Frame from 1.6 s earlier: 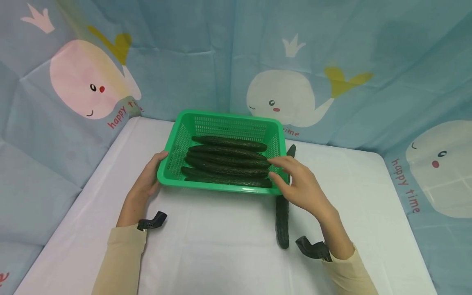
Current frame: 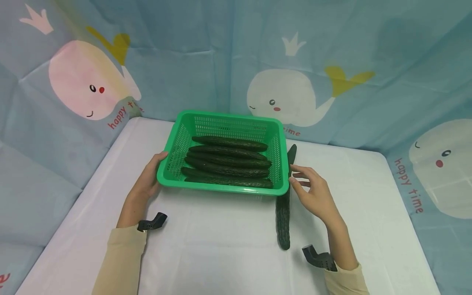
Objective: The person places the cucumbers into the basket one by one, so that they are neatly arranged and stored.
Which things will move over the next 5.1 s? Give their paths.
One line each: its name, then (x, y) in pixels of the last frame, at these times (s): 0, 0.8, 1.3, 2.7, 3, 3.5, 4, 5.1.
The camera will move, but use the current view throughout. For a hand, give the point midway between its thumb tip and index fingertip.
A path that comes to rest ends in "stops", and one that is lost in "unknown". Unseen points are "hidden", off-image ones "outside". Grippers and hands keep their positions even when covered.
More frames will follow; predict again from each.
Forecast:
long dark green cucumber: (283, 199) (283, 199) (284, 199) (294, 199) (294, 199) (295, 199) (296, 199) (309, 199)
right hand: (287, 174) (290, 176) (282, 181) (294, 181) (294, 181) (292, 181) (293, 183) (305, 187)

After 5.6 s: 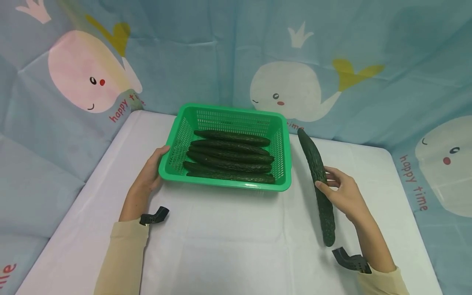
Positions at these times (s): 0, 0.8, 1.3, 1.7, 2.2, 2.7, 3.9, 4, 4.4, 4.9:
long dark green cucumber: (321, 185) (315, 175) (300, 162) (284, 155) (269, 147) (254, 143) (238, 150) stops
right hand: (316, 175) (308, 167) (293, 155) (277, 149) (260, 142) (244, 137) (231, 131) (235, 128) (248, 134) (258, 140)

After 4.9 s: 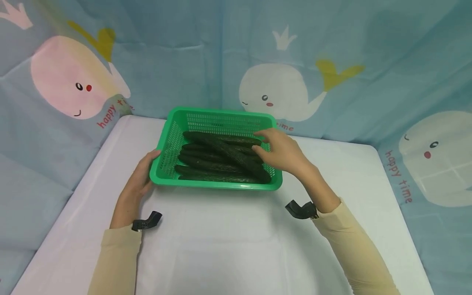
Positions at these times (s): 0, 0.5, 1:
right hand: (249, 141) (261, 136) (273, 145)

